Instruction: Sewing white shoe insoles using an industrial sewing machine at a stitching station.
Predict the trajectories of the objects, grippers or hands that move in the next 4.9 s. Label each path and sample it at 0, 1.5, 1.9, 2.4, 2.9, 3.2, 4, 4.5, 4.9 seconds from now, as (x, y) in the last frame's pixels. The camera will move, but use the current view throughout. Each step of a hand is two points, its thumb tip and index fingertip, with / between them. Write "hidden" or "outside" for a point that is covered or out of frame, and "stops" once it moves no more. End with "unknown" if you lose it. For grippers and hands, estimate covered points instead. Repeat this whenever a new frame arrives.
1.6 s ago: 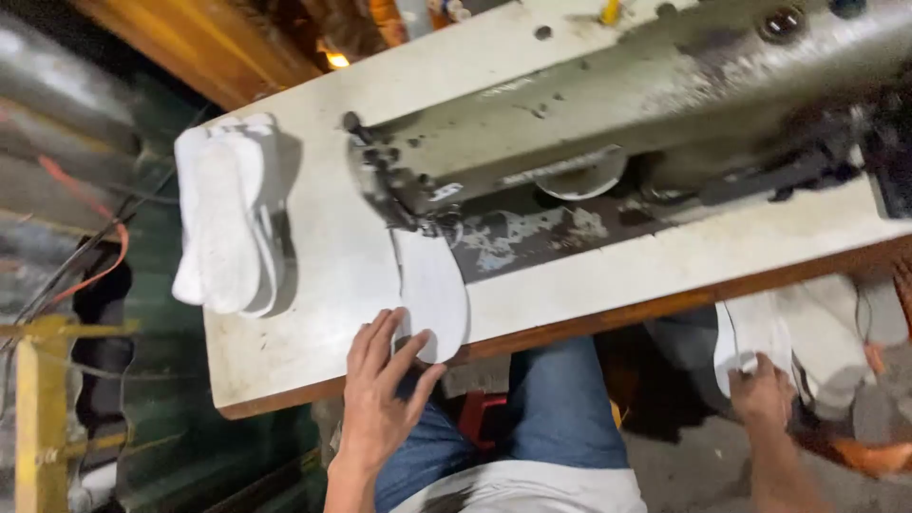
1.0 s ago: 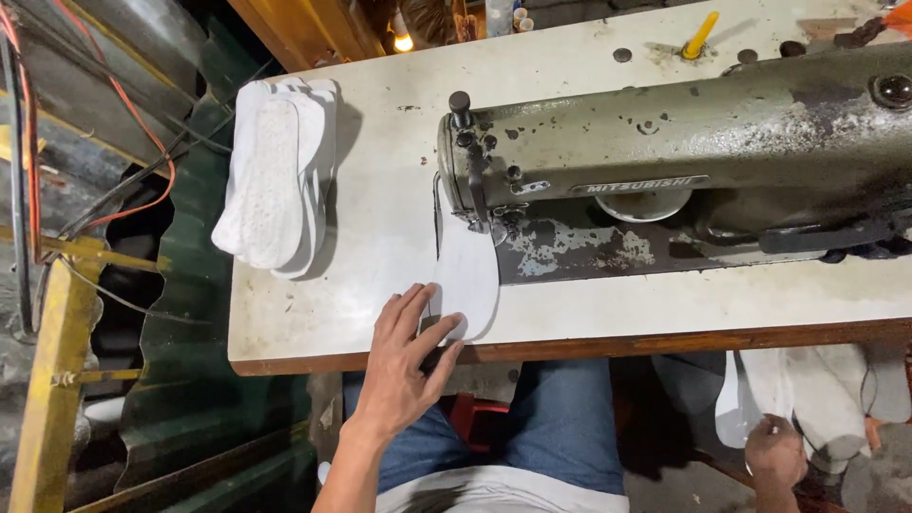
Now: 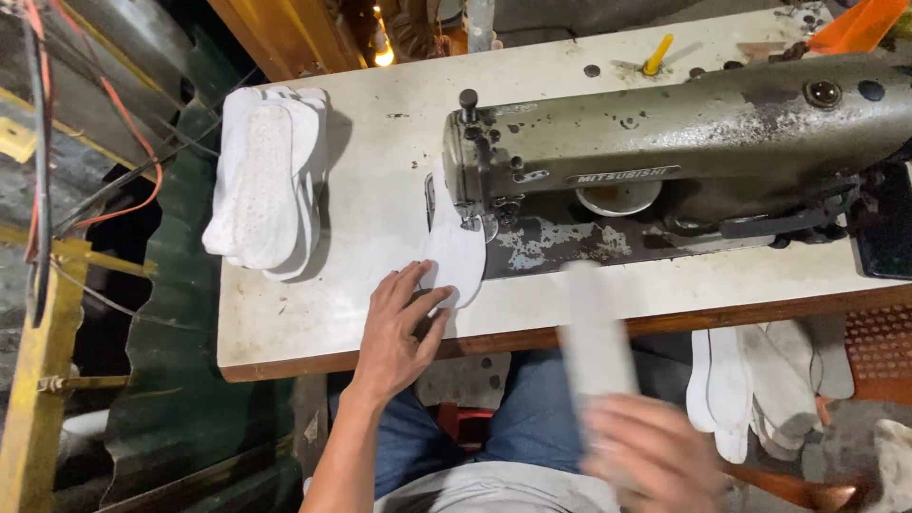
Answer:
smooth white shoe insole: (456, 232) (446, 213) (447, 208) (448, 205) (447, 201) (448, 202) (447, 197) (442, 186) (442, 181)
textured off-white shoe insole: (598, 370) (498, 378) (494, 379) (495, 372) (495, 370) (497, 363) (497, 351) (492, 346) (490, 342)
left hand: (446, 312)/(450, 289) (449, 288)/(453, 272) (442, 298)/(461, 276) (448, 296)/(460, 269) (461, 296)/(461, 264) (465, 298)/(467, 262) (471, 292)/(467, 254) (474, 292)/(468, 249) (469, 285)/(466, 246)
right hand: (600, 481)/(601, 450) (526, 347)/(497, 336) (508, 346)/(493, 332) (510, 340)/(494, 327) (509, 338)/(495, 322) (518, 327)/(497, 318) (526, 310)/(492, 306) (522, 304)/(491, 301) (531, 303)/(489, 296)

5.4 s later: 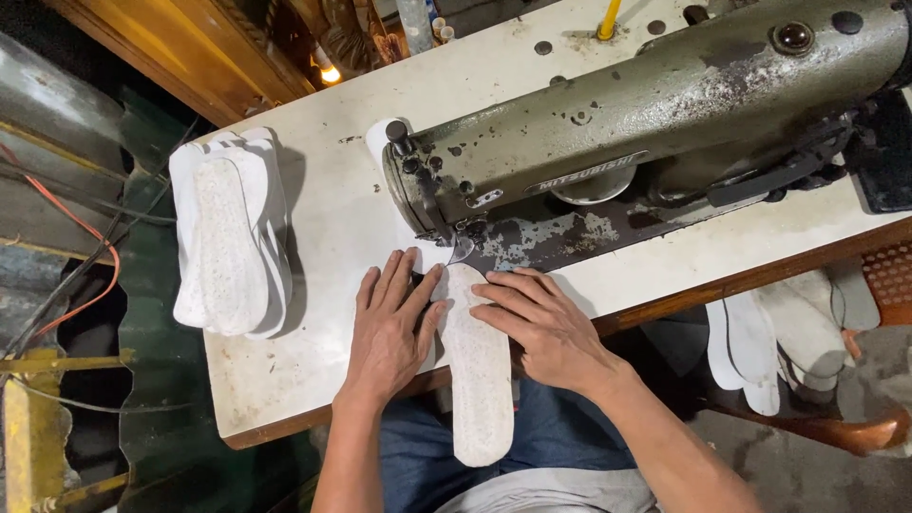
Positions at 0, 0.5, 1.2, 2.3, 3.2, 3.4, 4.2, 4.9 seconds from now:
smooth white shoe insole: (399, 207) (395, 197) (394, 185) (365, 216) (301, 250) (191, 234) (221, 245) (221, 245)
textured off-white shoe insole: (479, 365) (478, 357) (478, 348) (469, 332) (468, 315) (468, 312) (463, 295) (463, 283)
left hand: (446, 304)/(442, 268) (442, 298)/(440, 263) (442, 288)/(439, 255) (402, 302)/(384, 285) (234, 320)/(229, 308) (169, 334)/(155, 319) (489, 398)/(461, 300) (486, 373)/(460, 297)
right hand: (523, 316)/(470, 315) (525, 319)/(473, 310) (499, 311)/(470, 301) (505, 352)/(462, 290) (511, 353)/(466, 298) (501, 358)/(465, 303) (491, 360)/(463, 296) (481, 362)/(465, 296)

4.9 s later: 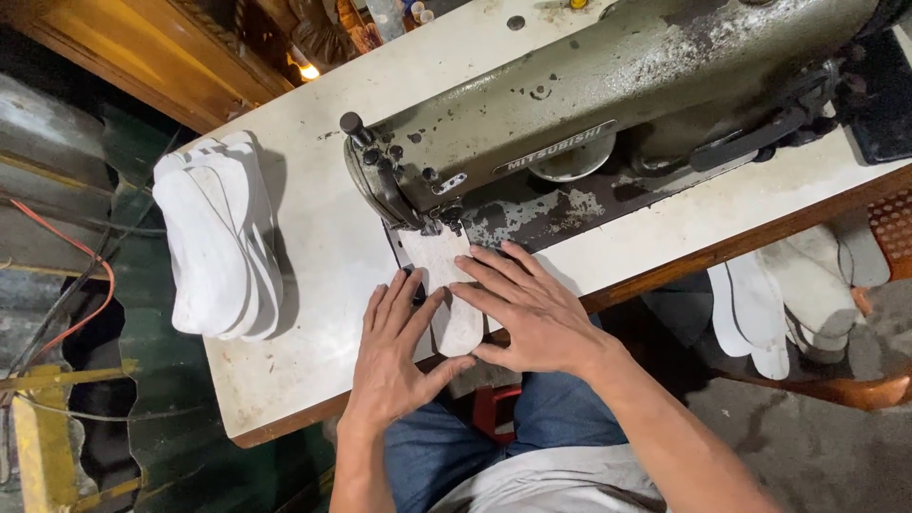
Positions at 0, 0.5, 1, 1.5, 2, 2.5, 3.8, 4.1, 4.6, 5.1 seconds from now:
textured off-white shoe insole: (445, 271) (443, 262) (440, 257) (435, 250) (432, 245) (430, 241) (427, 250) (427, 248) (425, 245) (376, 203)
left hand: (473, 359)/(442, 285) (462, 343)/(439, 283) (458, 335)/(437, 284) (453, 328)/(431, 284) (448, 320)/(424, 281) (444, 318)/(422, 280) (411, 245)/(409, 234) (412, 241)/(410, 231) (410, 240)/(408, 228) (406, 240)/(393, 210)
right hand: (469, 349)/(447, 283) (465, 351)/(446, 284) (465, 350)/(448, 287) (465, 348)/(450, 286) (460, 343)/(451, 283) (459, 319)/(453, 278) (443, 290)/(447, 268) (443, 293)/(444, 262) (441, 293)/(443, 256) (440, 292)/(443, 251)

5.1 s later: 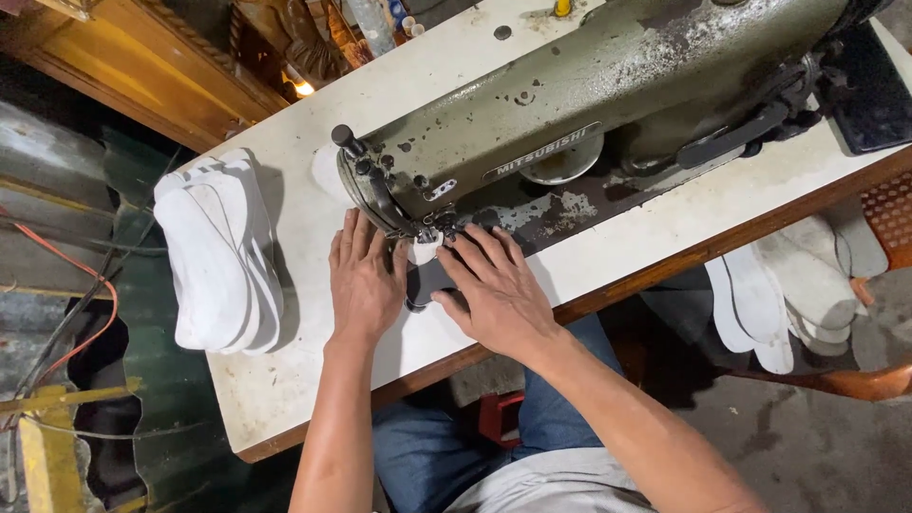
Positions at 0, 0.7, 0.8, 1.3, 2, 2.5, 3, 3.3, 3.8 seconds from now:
textured off-white shoe insole: (373, 211) (348, 248) (345, 253) (359, 280) (407, 310) (441, 308) (438, 302) (436, 295) (432, 284)
left hand: (404, 246)/(390, 218) (403, 272)/(385, 247) (402, 276)/(386, 251) (408, 298)/(384, 274) (450, 347)/(426, 318) (500, 383)/(469, 342) (493, 375)/(464, 335) (485, 370)/(461, 332) (480, 363)/(457, 325)
right hand: (438, 296)/(441, 255) (437, 295)/(440, 257) (437, 295)/(440, 257) (439, 295)/(441, 257) (450, 284)/(442, 256) (473, 279)/(449, 262) stops

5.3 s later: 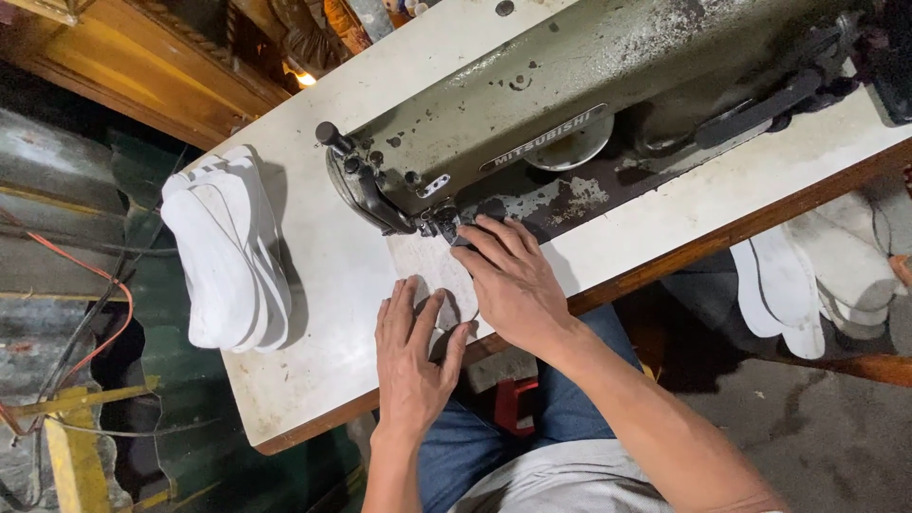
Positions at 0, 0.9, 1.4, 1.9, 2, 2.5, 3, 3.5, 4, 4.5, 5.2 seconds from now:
textured off-white shoe insole: (425, 261) (419, 252) (415, 249) (415, 248) (414, 247) (415, 248) (413, 243) (392, 238) (362, 237) (363, 266) (390, 290)
left hand: (465, 328)/(443, 295) (444, 306)/(424, 272) (440, 298)/(418, 264) (438, 286)/(414, 253) (439, 284)/(414, 251) (435, 276)/(407, 243) (408, 259)/(397, 233) (413, 267)/(398, 238) (422, 285)/(407, 251) (432, 293)/(405, 261) (436, 314)/(401, 282)

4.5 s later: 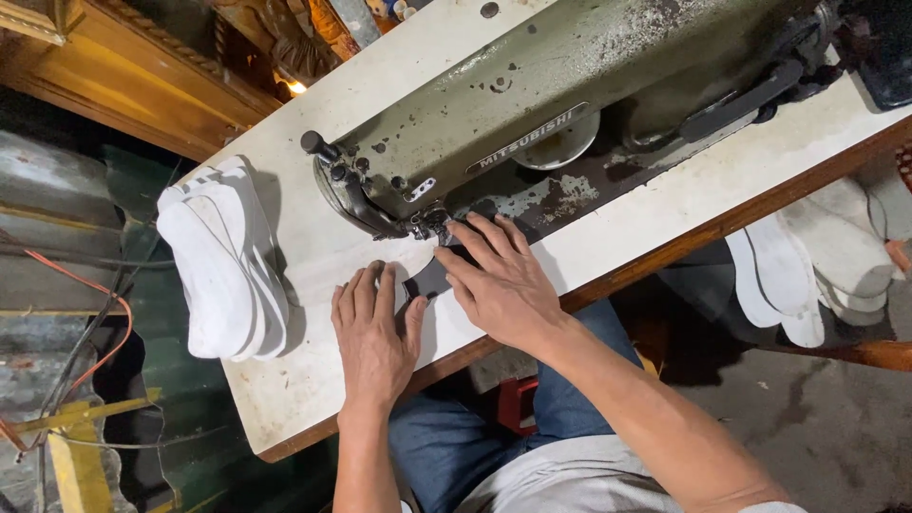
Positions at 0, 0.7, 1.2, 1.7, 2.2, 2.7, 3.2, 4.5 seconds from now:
textured off-white shoe insole: (356, 274) (383, 297) (404, 305) (409, 306) (413, 297) (416, 288) (415, 279) (416, 262)
left hand: (425, 298)/(398, 267) (429, 319)/(394, 289) (426, 368)/(397, 345) (433, 390)/(413, 372) (436, 392)/(423, 373) (436, 376)/(425, 359) (443, 363)/(430, 346) (448, 333)/(433, 311)

